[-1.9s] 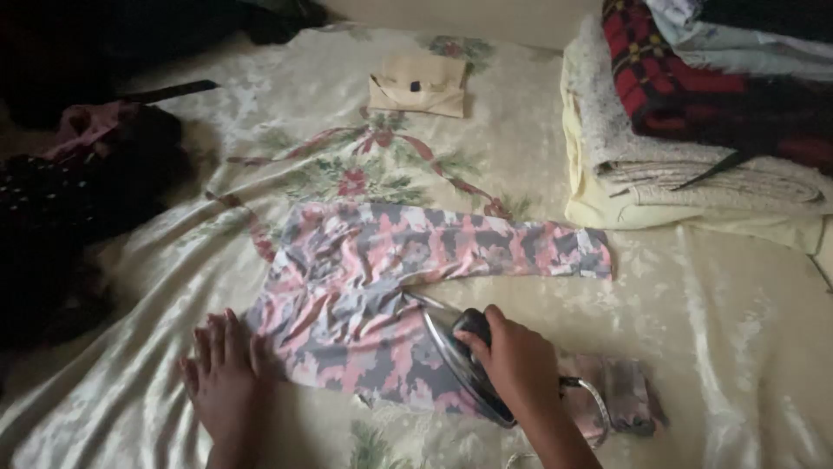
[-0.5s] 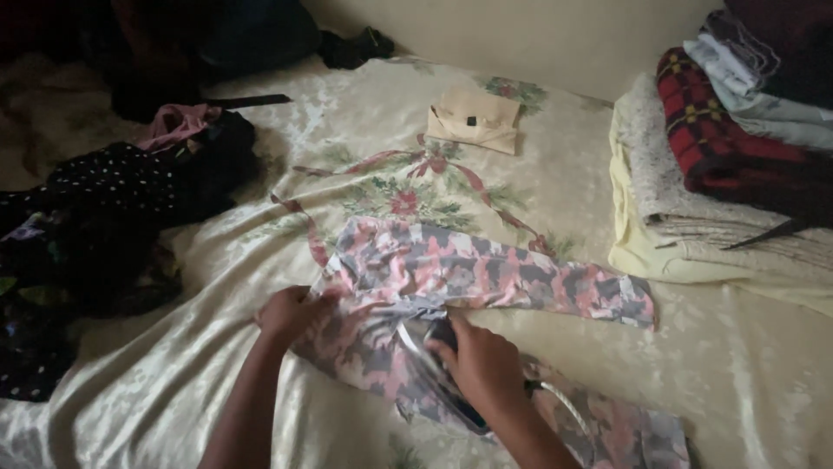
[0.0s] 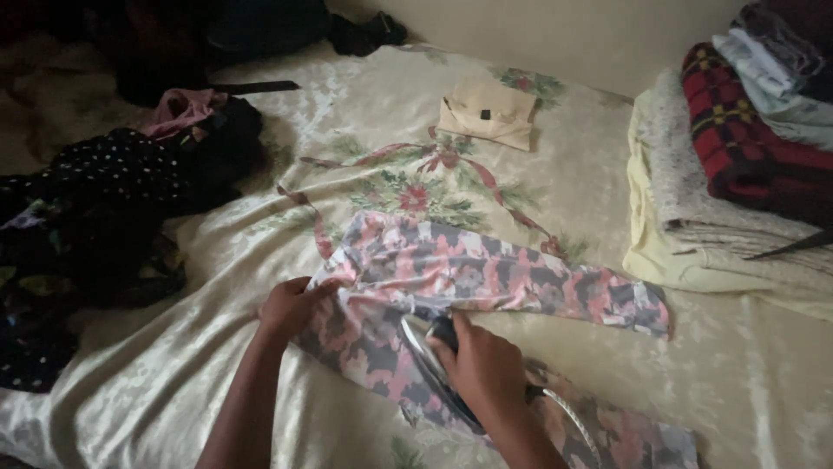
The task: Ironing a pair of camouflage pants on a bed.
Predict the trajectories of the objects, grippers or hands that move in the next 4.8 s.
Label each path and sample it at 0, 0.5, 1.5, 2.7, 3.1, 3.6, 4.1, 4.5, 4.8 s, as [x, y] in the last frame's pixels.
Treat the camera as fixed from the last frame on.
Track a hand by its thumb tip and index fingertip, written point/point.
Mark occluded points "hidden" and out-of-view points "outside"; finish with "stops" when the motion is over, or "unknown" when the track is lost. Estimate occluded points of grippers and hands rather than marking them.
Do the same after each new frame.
black and silver iron: [448, 367] [431, 371] [408, 348] [374, 338] [367, 333] [368, 333] [459, 387] [420, 359] [410, 358]
left hand: [333, 285]/[323, 302] [317, 290]/[305, 317] [296, 326]/[288, 329] [285, 323]/[276, 305] [285, 324]/[273, 311] [283, 330]/[275, 309] [286, 324]/[278, 311] [292, 326]/[278, 298] [293, 325]/[278, 298]
right hand: [431, 343]/[456, 317] [417, 352]/[439, 325] [381, 336]/[404, 313] [345, 327]/[370, 305] [343, 318]/[367, 297] [343, 316]/[369, 294] [442, 372]/[461, 336] [399, 345]/[423, 319] [390, 339]/[417, 319]

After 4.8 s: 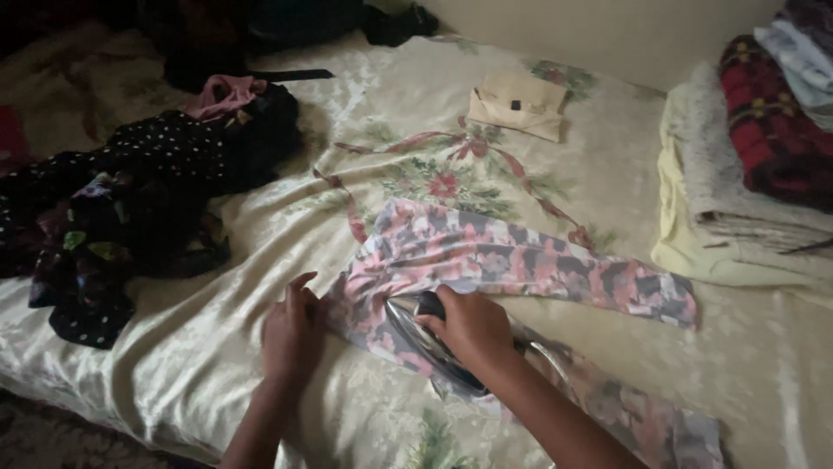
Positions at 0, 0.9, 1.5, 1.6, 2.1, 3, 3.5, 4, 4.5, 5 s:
black and silver iron: [437, 339] [579, 390] [485, 345] [486, 349] [435, 320] [440, 311] [449, 320] [436, 329] [434, 329] [447, 314]
pink and gray camouflage pants: [445, 281] [456, 289] [458, 285] [459, 289] [461, 274] [461, 269] [469, 269] stops
left hand: [326, 303]/[313, 277] [365, 275]/[337, 280] [363, 265]/[348, 281] [366, 255]/[355, 280] [362, 266]/[353, 275] [359, 254]/[359, 272] [347, 297]/[332, 309] [332, 298]/[325, 300] [330, 299]/[312, 282] [327, 302]/[316, 287]
right hand: [418, 320]/[445, 302] [566, 366]/[600, 363] [466, 326]/[491, 310] [469, 337]/[488, 304] [413, 305]/[439, 285] [423, 290]/[445, 269] [428, 304]/[443, 271] [413, 328]/[427, 298] [415, 328]/[427, 298] [425, 294]/[450, 272]

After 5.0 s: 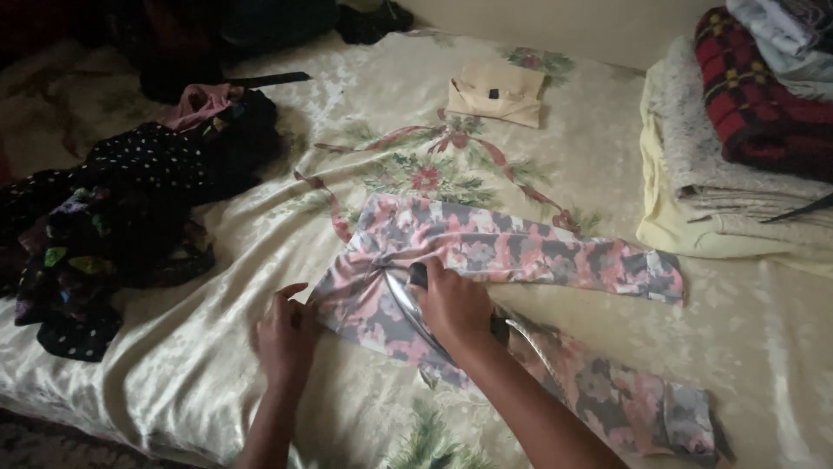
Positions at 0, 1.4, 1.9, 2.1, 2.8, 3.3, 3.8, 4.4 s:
black and silver iron: [432, 309] [419, 311] [431, 334] [453, 340] [382, 318] [426, 342] [389, 321] [384, 308]
left hand: [313, 304]/[301, 290] [336, 259]/[338, 266] [320, 290]/[318, 285] [311, 308]/[302, 286] [311, 306]/[304, 286] [317, 296]/[311, 297] [318, 291]/[310, 295] [320, 296]/[304, 281]
right hand: [409, 290]/[434, 268] [396, 294]/[417, 275] [409, 310]/[433, 284] [420, 306]/[434, 309] [370, 269]/[371, 283] [400, 334]/[415, 314] [367, 312]/[381, 282] [364, 294]/[377, 274]

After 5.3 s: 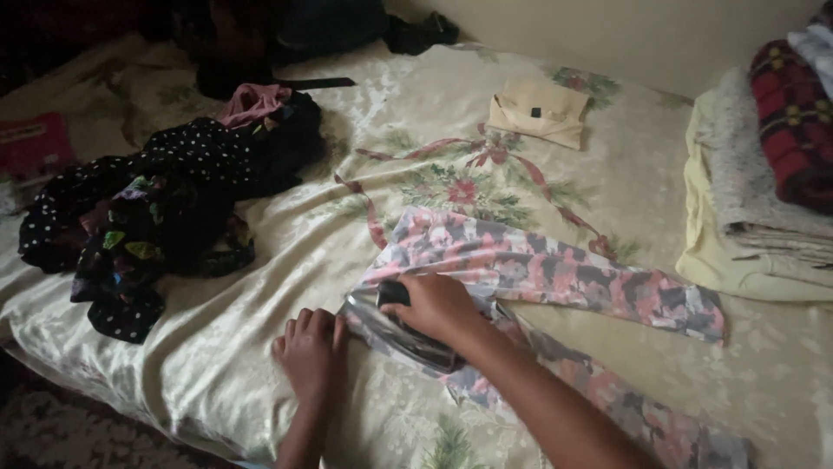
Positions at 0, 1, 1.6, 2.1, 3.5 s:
black and silver iron: [406, 327] [479, 362] [630, 444] [562, 385] [603, 397]
left hand: [344, 319]/[333, 327] [341, 320]/[330, 328] [339, 294]/[329, 307] [444, 331]/[427, 288] [493, 353]/[471, 305]
right hand: [385, 312]/[400, 284] [458, 337]/[486, 329] [594, 405]/[612, 396] [547, 360]/[575, 355] [580, 374]/[602, 361]

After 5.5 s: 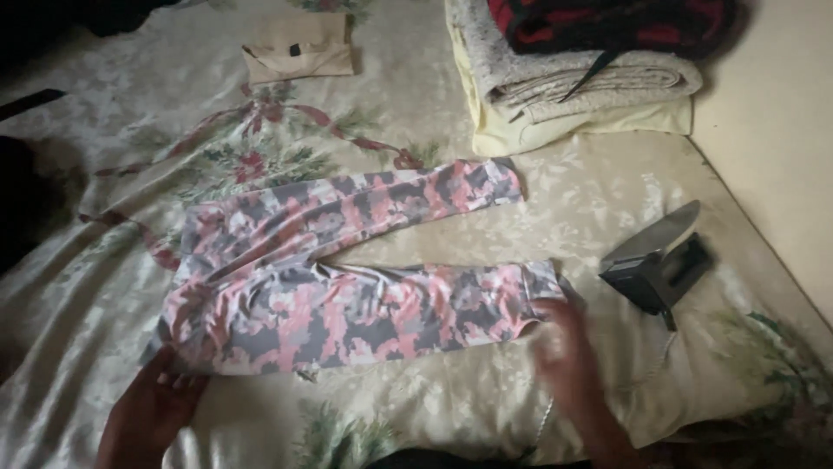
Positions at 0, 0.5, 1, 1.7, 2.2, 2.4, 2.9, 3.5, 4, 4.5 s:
pink and gray camouflage pants: [310, 276] [311, 284] [313, 283] [307, 287] [334, 292] [335, 287] [336, 274] [310, 260] [299, 266] [309, 291]
left hand: [164, 358]/[176, 351] [187, 389]/[166, 360] [176, 385]/[181, 387] [218, 297]/[195, 294] [324, 278]/[322, 261] [315, 269]/[314, 256] [315, 283]/[318, 274] [203, 260]/[196, 256] [193, 231]/[196, 241] [188, 264]/[183, 277]
right hand: [551, 337]/[551, 314] [547, 328]/[527, 312] [563, 329]/[548, 309] [520, 244]/[521, 226] [502, 202]/[513, 207] [518, 199]/[524, 204] [510, 216]/[521, 217] [489, 204]/[498, 184] [476, 217]/[489, 189] [512, 276]/[517, 252]

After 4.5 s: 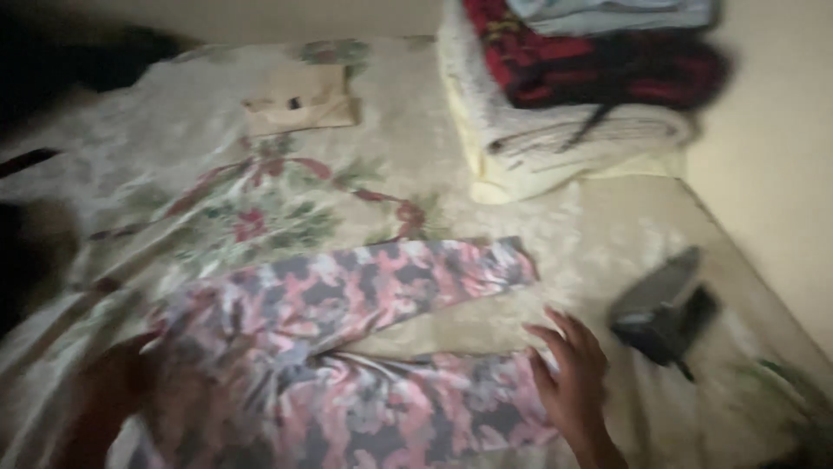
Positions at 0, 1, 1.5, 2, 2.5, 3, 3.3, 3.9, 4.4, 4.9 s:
black and silver iron: [661, 310] [597, 276] [628, 314] [618, 379] [472, 298] [454, 298] [452, 290] [427, 307] [411, 289] [435, 298]
pink and gray camouflage pants: [310, 362] [348, 370] stops
right hand: [530, 349]/[534, 324] [613, 281]/[642, 288] [665, 300]/[648, 304] [648, 334]/[627, 332] [457, 286]/[477, 258] [432, 291]/[457, 269] [435, 287]/[460, 267] [419, 262]/[422, 272] [398, 248]/[405, 258] [422, 257]/[429, 269]

